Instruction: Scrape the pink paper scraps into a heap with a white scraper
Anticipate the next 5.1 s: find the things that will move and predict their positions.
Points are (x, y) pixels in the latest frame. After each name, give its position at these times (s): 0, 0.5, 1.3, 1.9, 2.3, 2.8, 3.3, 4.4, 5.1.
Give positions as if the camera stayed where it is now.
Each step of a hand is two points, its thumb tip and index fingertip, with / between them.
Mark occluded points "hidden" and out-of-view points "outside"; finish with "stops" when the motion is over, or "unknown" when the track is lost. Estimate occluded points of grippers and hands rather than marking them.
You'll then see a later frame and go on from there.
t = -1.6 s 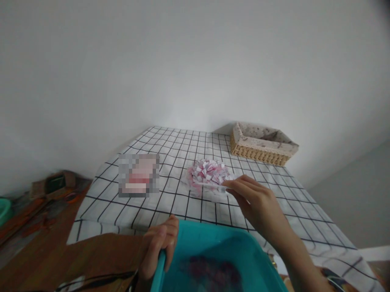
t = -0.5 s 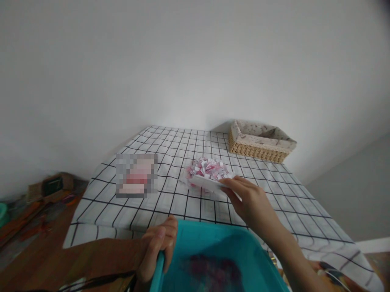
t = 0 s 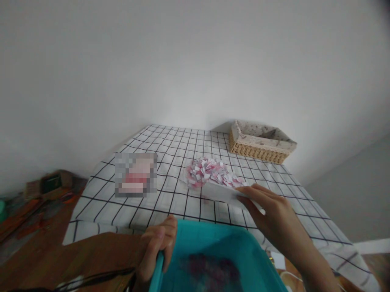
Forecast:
white card scraper: (225, 194) (229, 199) (231, 217) (235, 191) (241, 201) (240, 216) (243, 210) (254, 233) (230, 186)
teal plastic tub: (214, 261) (212, 265) (205, 272) (218, 269) (213, 267) (210, 272) (211, 274) (211, 277) (211, 259)
left hand: (162, 226)/(161, 272) (155, 230)/(157, 280) (151, 238)/(153, 291) (157, 230)/(156, 287) (156, 230)/(154, 284) (160, 238)/(159, 288) (159, 239)/(159, 290) (161, 240)/(161, 290) (152, 226)/(150, 279)
right hand: (242, 196)/(235, 194) (245, 202)/(238, 200) (247, 221)/(236, 221) (251, 194)/(243, 191) (258, 204)/(249, 203) (258, 222)/(243, 221) (260, 217)/(250, 216) (263, 237)/(251, 234) (241, 190)/(234, 186)

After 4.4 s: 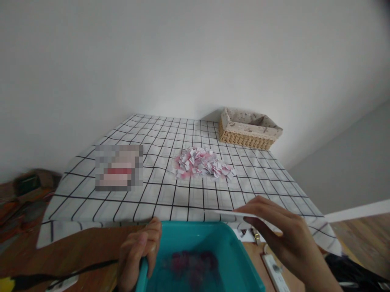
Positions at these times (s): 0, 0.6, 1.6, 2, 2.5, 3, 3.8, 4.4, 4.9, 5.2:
white card scraper: (239, 216) (217, 174) (221, 181) (219, 181) (224, 184) (212, 179) (213, 185) (215, 192) (222, 190) (202, 177)
teal plastic tub: (198, 260) (198, 244) (198, 245) (197, 246) (198, 246) (197, 245) (197, 247) (191, 255) (192, 251) (197, 246)
left hand: (146, 233)/(148, 279) (134, 219)/(135, 271) (140, 219)/(140, 265) (141, 220)/(143, 265) (138, 220)/(142, 268) (139, 222)/(143, 270) (136, 222)/(142, 265) (128, 236)/(133, 284) (130, 229)/(130, 280) (139, 214)/(142, 261)
right hand: (247, 219)/(237, 217) (228, 177)/(222, 174) (236, 185)/(228, 183) (234, 183)/(227, 181) (237, 187)/(230, 184) (228, 185)/(219, 184) (226, 190)/(218, 189) (227, 196)/(217, 196) (240, 195)/(234, 193) (216, 179)/(209, 179)

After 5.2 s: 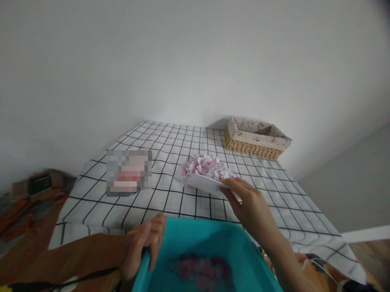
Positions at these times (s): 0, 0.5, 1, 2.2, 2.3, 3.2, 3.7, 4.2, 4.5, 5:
white card scraper: (210, 186) (210, 189) (223, 193) (224, 194) (225, 196) (231, 212) (234, 197) (237, 205) (237, 199) (239, 238)
teal plastic tub: (206, 260) (204, 259) (204, 258) (205, 262) (205, 262) (204, 264) (204, 263) (205, 265) (205, 265) (203, 273)
left hand: (149, 220)/(149, 271) (149, 223)/(148, 276) (148, 223)/(146, 276) (150, 226)/(150, 275) (150, 228)/(150, 277) (149, 226)/(149, 274) (148, 227)/(148, 276) (149, 228)/(149, 279) (147, 229)/(147, 281) (151, 242)/outside
right hand: (224, 189)/(217, 188) (227, 194)/(217, 195) (237, 197)/(228, 196) (242, 199)/(232, 197) (243, 201)/(234, 201) (259, 216)/(244, 216) (255, 204)/(245, 202) (258, 210)/(247, 208) (254, 206)/(245, 203) (260, 232)/(246, 236)

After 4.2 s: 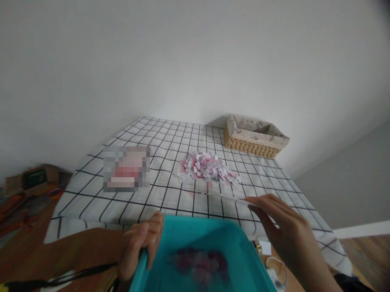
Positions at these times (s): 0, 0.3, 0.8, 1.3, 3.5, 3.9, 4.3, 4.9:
white card scraper: (234, 200) (234, 195) (235, 232) (221, 185) (231, 200) stops
teal plastic tub: (201, 258) (201, 257) (200, 265) (202, 253) (208, 270) (209, 272) stops
small white paper scrap: hidden hidden (200, 241) (193, 264) hidden (194, 262) (209, 258) hidden
left hand: (147, 222)/(146, 272) (145, 223)/(144, 274) (148, 236)/(147, 288) (148, 215)/(144, 267) (153, 217)/(154, 271) (156, 217)/(154, 272) stops
right hand: (254, 205)/(244, 203) (250, 201)/(242, 199) (255, 227)/(242, 230) (235, 190)/(224, 189) unknown

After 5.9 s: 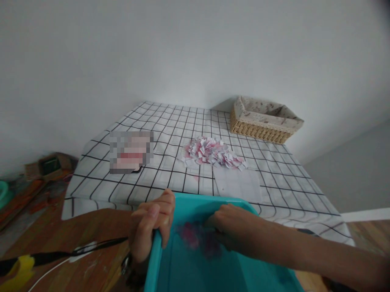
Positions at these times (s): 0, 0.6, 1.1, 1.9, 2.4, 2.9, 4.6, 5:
teal plastic tub: (217, 250) (218, 253) (217, 254) (212, 246) (207, 229) (211, 236) (202, 224) (204, 226)
small white paper scrap: hidden hidden (207, 245) (215, 225) (221, 212) (225, 223) hidden hidden
left hand: (157, 202)/(161, 252) (162, 203)/(166, 252) (157, 203)/(162, 252) (152, 201)/(158, 248) (152, 199)/(155, 244) (152, 200)/(157, 245) (153, 202)/(153, 242) (150, 204)/(150, 245)

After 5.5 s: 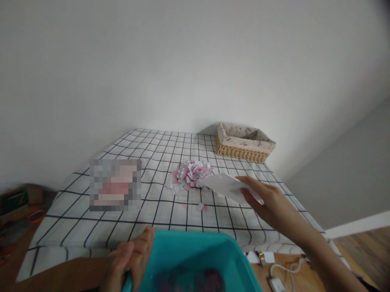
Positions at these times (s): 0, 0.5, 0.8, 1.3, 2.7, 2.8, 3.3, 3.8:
white card scraper: (228, 187) (215, 206) (214, 196) (217, 207) (225, 217) (226, 218) (228, 225) (226, 244)
teal plastic tub: (192, 266) (193, 273) (194, 275) (194, 280) (191, 285) (192, 285) (193, 287) (194, 289)
left hand: (138, 241)/outside (137, 242)/outside (139, 243)/outside (138, 245)/outside (135, 254)/outside stops
right hand: (243, 189)/(233, 184) (244, 203)/(227, 203) (237, 195)/(220, 194) (247, 211)/(228, 206) (234, 220)/(224, 212) (233, 219)/(223, 211) (233, 227)/(220, 219) (239, 247)/(219, 235)

